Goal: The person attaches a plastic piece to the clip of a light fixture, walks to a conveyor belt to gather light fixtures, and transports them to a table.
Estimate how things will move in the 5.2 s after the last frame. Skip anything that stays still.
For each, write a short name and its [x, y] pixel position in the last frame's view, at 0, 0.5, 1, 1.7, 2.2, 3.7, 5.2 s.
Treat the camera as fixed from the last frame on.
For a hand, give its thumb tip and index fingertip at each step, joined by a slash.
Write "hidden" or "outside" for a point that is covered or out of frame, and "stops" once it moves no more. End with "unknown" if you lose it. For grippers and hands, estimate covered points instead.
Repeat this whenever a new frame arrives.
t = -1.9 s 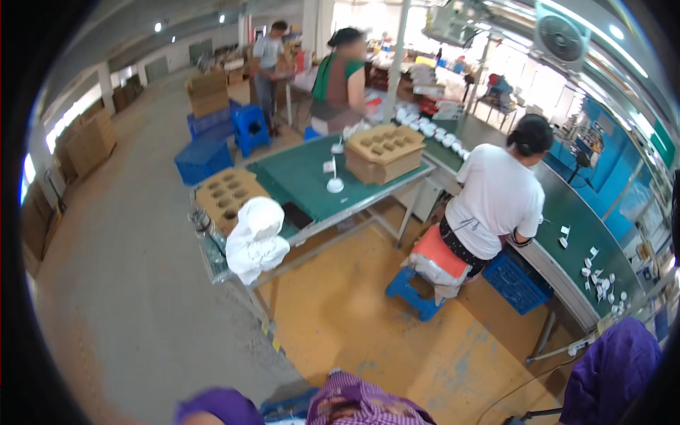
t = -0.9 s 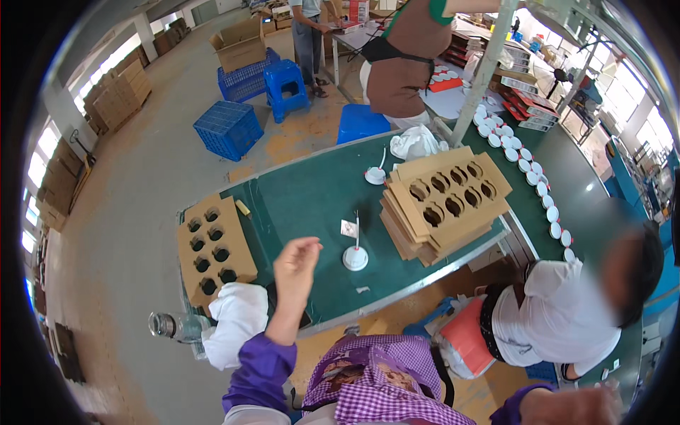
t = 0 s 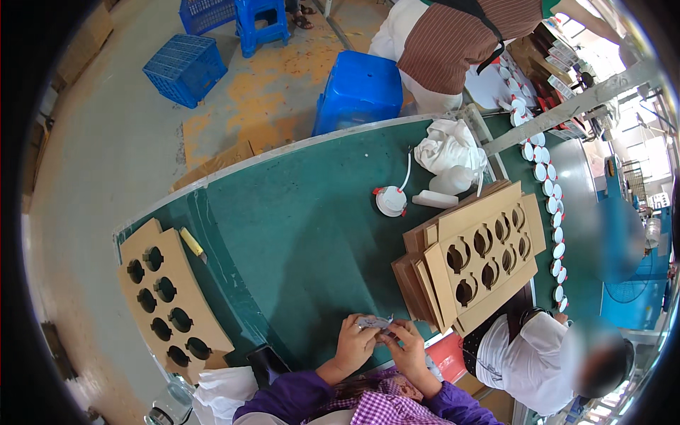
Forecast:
white round light fixture with paper tag: [374, 330] [378, 337] [370, 346] [372, 352] [375, 354] [374, 357] outside
white round light fixture with red clips and untagged cord: [391, 201] [391, 201] [387, 199] [372, 238] [392, 254] [364, 225] outside
left hand: [376, 334]/[380, 326] [378, 252]/[376, 218] [401, 195]/[394, 187] [355, 208]/[368, 207] [370, 219]/[387, 222] [359, 197]/[358, 206] outside
right hand: [383, 338]/[387, 326] [391, 335]/[393, 333] [384, 344]/[386, 341] [386, 351]/[390, 350] [389, 353]/[392, 353] [393, 355]/[393, 356] outside

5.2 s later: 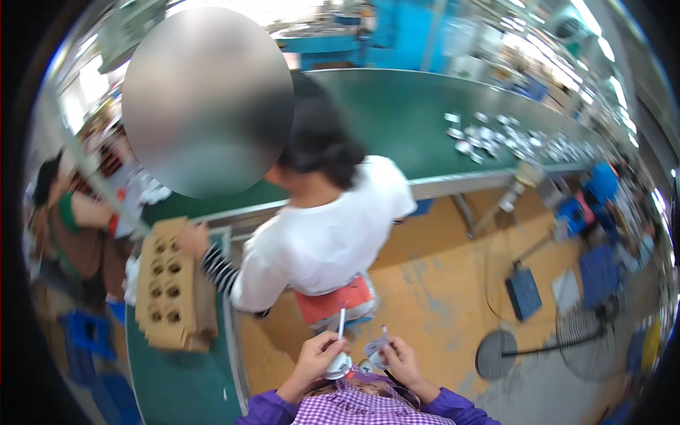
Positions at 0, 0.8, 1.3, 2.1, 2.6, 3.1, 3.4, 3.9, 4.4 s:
white round light fixture with paper tag: [376, 356] [480, 341] [531, 336] outside outside outside outside [597, 398] hidden
white round light fixture with red clips and untagged cord: [337, 365] [456, 331] [520, 320] [559, 422] outside [603, 416] [624, 387] [630, 346] [626, 315]
left hand: [346, 344]/[348, 345] [464, 310]/[462, 315] [527, 302]/[524, 304] [569, 417]/[566, 418] outside [608, 412]/[606, 413] [628, 379]/[627, 380] [632, 338]/[631, 339] [627, 312]/[626, 311]
right hand: [387, 346]/[383, 341] [499, 332]/[494, 328] [547, 332]/[544, 327] outside outside outside outside [601, 398]/[599, 397] [613, 371]/[611, 372]

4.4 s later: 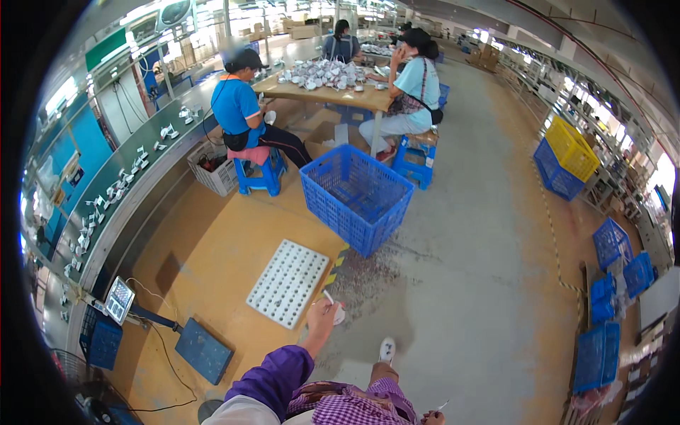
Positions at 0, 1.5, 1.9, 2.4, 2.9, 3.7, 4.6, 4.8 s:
white round light fixture with paper tag: hidden [500, 180] [549, 213] [594, 268] [617, 329] [606, 362] [587, 382] [588, 382]
left hand: [335, 305]/[331, 306] [481, 172]/[482, 179] [552, 209]/[550, 222] [598, 269]/[595, 274] [619, 330]/[615, 334] [607, 364]/[604, 364] [587, 379]/[584, 379] [589, 381]/[586, 381]
right hand: [432, 410]/[429, 411] [515, 185]/[513, 184] [540, 211]/[545, 204] [571, 319]/[570, 320] [584, 366]/[583, 367] [597, 395]/[593, 396] [580, 399]/[579, 399] [582, 399]/[581, 400]

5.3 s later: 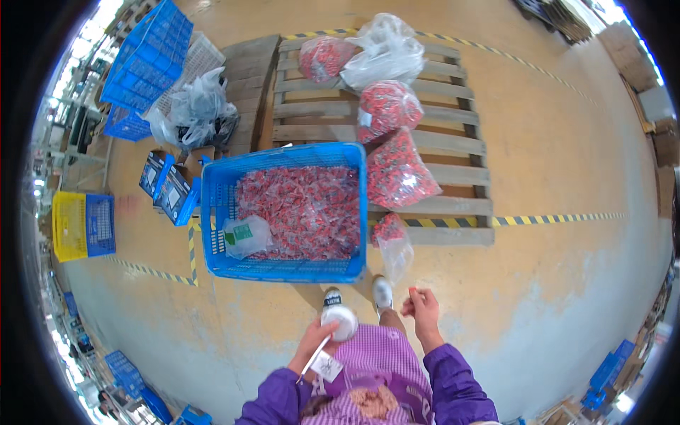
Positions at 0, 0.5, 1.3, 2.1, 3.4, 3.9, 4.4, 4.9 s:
white round light fixture with paper tag: [339, 323] [421, 379] outside outside outside outside outside outside
red plastic spring clip: [412, 291] [491, 343] outside outside outside outside outside outside
left hand: [335, 323]/[339, 311] [420, 392]/[437, 357] outside outside outside outside outside outside
right hand: [413, 288]/[412, 291] [497, 355]/[492, 344] outside outside outside outside outside outside

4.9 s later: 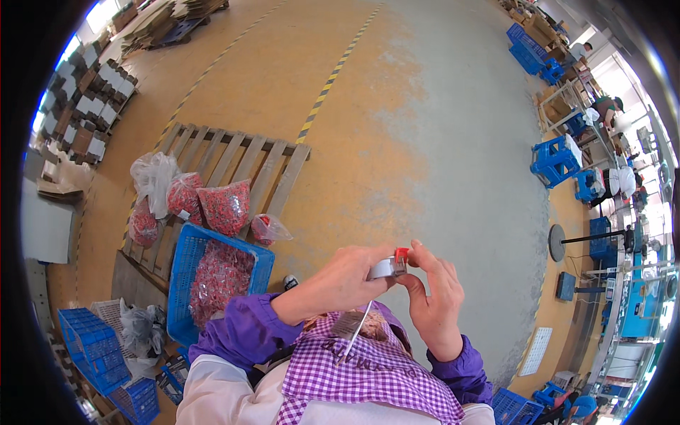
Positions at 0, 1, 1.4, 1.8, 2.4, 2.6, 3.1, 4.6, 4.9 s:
white round light fixture with paper tag: [384, 268] [247, 282] [255, 281] [253, 273] [243, 266] [238, 258] [264, 214] [581, 298] [590, 299]
red plastic spring clip: [401, 256] [237, 277] hidden hidden hidden hidden hidden hidden hidden
red plastic spring clip: hidden hidden hidden hidden [276, 226] [263, 208] [327, 154] [588, 303] [596, 303]
left hand: [389, 280]/[401, 255] [245, 279]/[240, 273] [249, 284]/[248, 284] [247, 277]/[251, 275] [239, 270]/[240, 268] [230, 265]/[232, 260] [251, 211]/[262, 203] [582, 303]/[582, 300] [591, 303]/[592, 301]
right hand: [401, 273]/[416, 245] [282, 234]/[281, 235] [272, 227]/[274, 227] [262, 225]/[261, 224] [276, 225]/[277, 224] [265, 196]/[264, 199] [338, 156]/[338, 150] [585, 310]/[588, 308] [593, 307]/[597, 305]

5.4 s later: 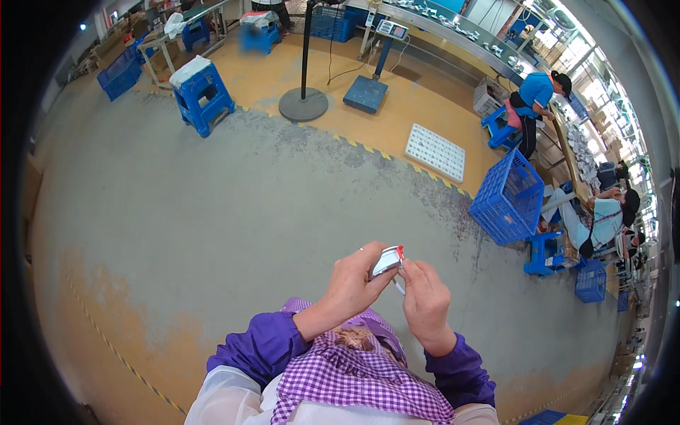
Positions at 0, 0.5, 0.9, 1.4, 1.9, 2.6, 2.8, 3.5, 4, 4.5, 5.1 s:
white round light fixture with paper tag: [386, 262] [454, 170] [444, 102] [430, 60] [449, 49] [449, 40] [448, 38] [436, 21] [421, 18] [453, 16] hidden
red plastic spring clip: [401, 252] [466, 160] [454, 98] [440, 57] [456, 50] hidden hidden hidden hidden hidden hidden
left hand: [392, 270]/[390, 253] [456, 172]/[462, 155] [445, 102]/[451, 90] [433, 60]/[436, 57] [455, 49]/[453, 50] [454, 34]/[452, 38] [453, 35]/[451, 38] [438, 18]/[436, 20] [422, 15]/[421, 17] [449, 16]/[448, 13] [465, 49]/[466, 50]
right hand: [405, 274]/[406, 262] [469, 175]/[470, 164] [456, 107]/[457, 97] [441, 60]/[446, 55] [455, 50]/[455, 51] [454, 41]/[454, 42] [453, 37]/[453, 39] [461, 45]/[461, 45] [458, 39]/[457, 40] [456, 37]/[455, 38] [463, 56]/[461, 58]

